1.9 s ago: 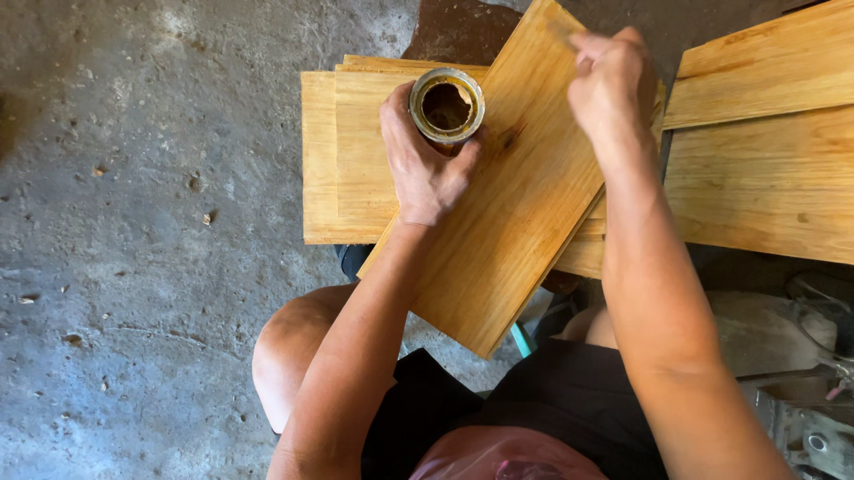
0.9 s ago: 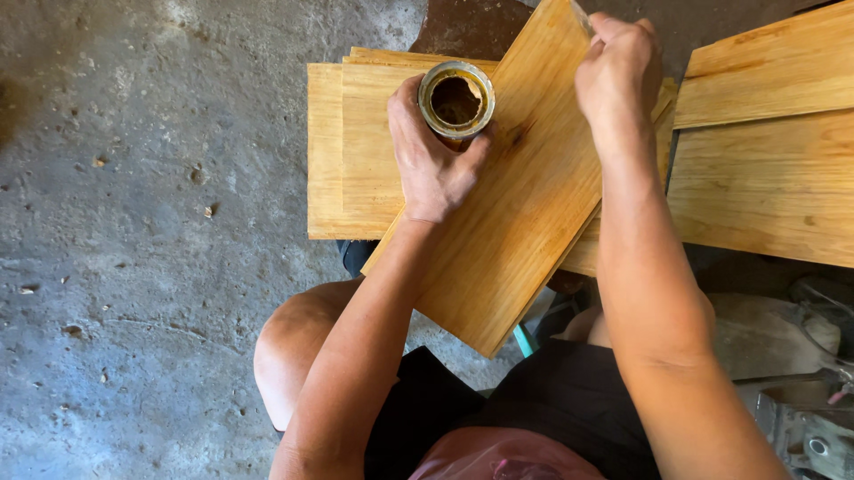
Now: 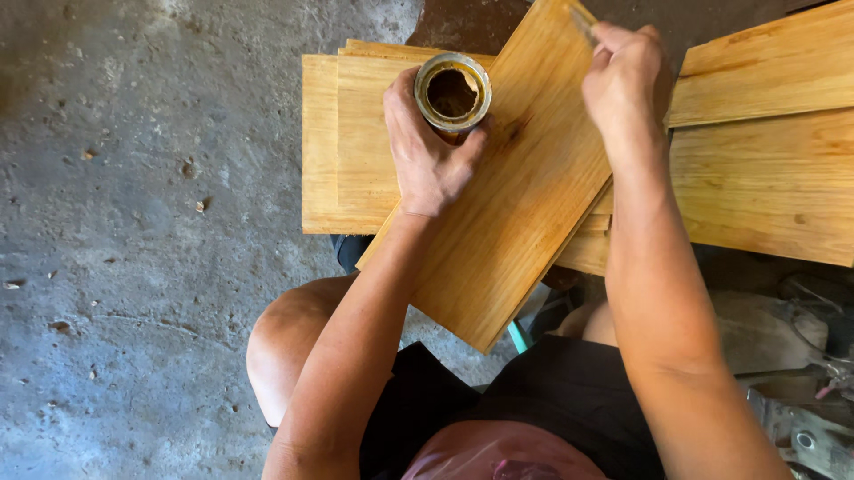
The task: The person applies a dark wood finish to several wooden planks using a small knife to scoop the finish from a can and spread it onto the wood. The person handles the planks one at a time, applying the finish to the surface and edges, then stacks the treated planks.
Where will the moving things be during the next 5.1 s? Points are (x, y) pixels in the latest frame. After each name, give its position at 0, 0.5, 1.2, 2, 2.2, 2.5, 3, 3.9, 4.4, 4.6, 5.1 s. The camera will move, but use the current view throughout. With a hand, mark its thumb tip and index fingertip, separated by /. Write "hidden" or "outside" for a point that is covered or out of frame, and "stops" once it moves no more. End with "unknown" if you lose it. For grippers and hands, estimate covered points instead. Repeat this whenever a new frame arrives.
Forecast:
small yellow can of wood finish: (452, 96) (434, 78) (375, 59) outside outside outside outside (698, 141) (603, 142) (644, 134) (692, 142)
small steel knife: (588, 29) (540, 82) hidden hidden hidden outside outside (755, 101) (628, 117) (675, 102) (735, 105)
wooden plank with dark knot: (515, 171) (557, 170) (557, 170) (718, 97) outside (738, 206) (749, 210) (765, 182) stops
left hand: (477, 124)/(418, 68) (468, 104)/(403, 53) (390, 145)/(334, 141) (681, 181)/(657, 190) outside (819, 198)/(822, 203) (850, 201)/(844, 194) (612, 226)/(627, 175) (567, 213)/(570, 165) (555, 204)/(557, 156) (412, 153)/(362, 116)
right hand: (593, 44)/(594, 35) (568, 83)/(561, 67) (509, 119)/(531, 86) unknown

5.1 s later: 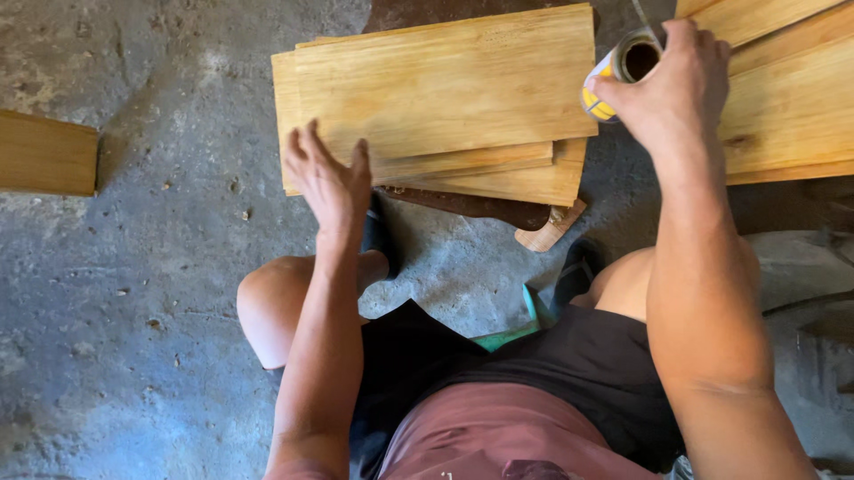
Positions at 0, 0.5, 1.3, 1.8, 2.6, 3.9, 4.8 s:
small yellow can of wood finish: (623, 73) (581, 85) (515, 96) (515, 97) (507, 103) (566, 52) (566, 52)
small steel knife: (647, 24) (598, 39) (521, 63) (521, 68) (513, 74) (617, 62) (597, 70)
amber-stained wooden plank: (761, 16) (761, 16) (761, 16) (761, 16) (761, 16) (761, 16) outside
pale wooden plank: (444, 83) (437, 87) (439, 86) (436, 86) (427, 94) (482, 47) (482, 47)
left hand: (360, 145)/(308, 121) (366, 149)/(311, 126) (373, 150)/(322, 127) (379, 148)/(332, 124) (376, 152)/(332, 130) (615, 111)/(609, 120) (597, 95)/(590, 106)
right hand: (602, 88)/(659, 38) (561, 99)/(609, 46) (497, 120)/(539, 54) (495, 125)/(544, 51) (489, 128)/(536, 58) (713, 48)/(718, 38) outside

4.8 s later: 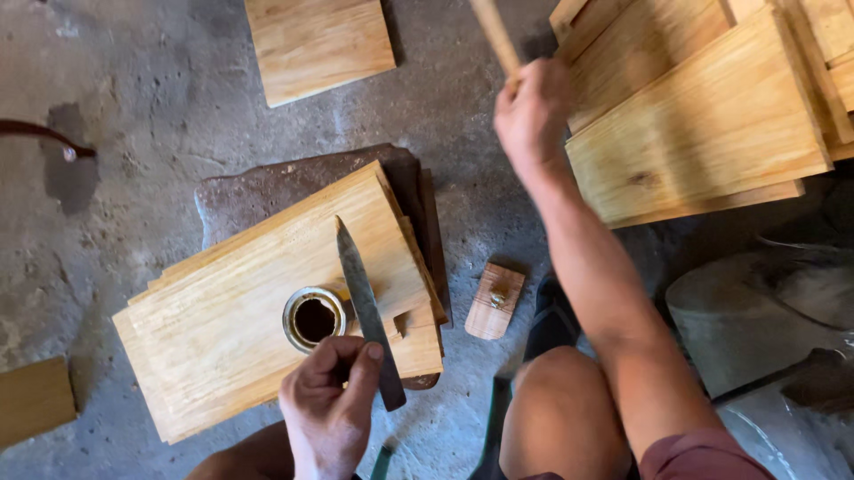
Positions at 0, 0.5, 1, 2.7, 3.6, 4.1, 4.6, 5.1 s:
small yellow can of wood finish: (319, 316) (319, 316) (319, 316) (319, 316) (319, 316) (319, 316) (353, 286) outside
small steel knife: (368, 313) (411, 300) (416, 299) (454, 288) (387, 376) (415, 259) (361, 211) hidden
amber-stained wooden plank: (496, 37) (472, 105) (477, 112) (595, 66) stops
pale wooden plank: (267, 300) (267, 300) (267, 300) (267, 300) (267, 300) (267, 300) (298, 286) (274, 350)
left hand: (371, 348)/(371, 357) (413, 334)/(410, 344) (419, 330)/(417, 338) (454, 323)/(451, 332) (399, 408)/(405, 405) (241, 368)/(187, 367) (280, 405)/(231, 404) outside/(244, 479)
right hand: (513, 82)/(520, 84) (468, 171)/(471, 175) (474, 169)/(477, 177) unknown

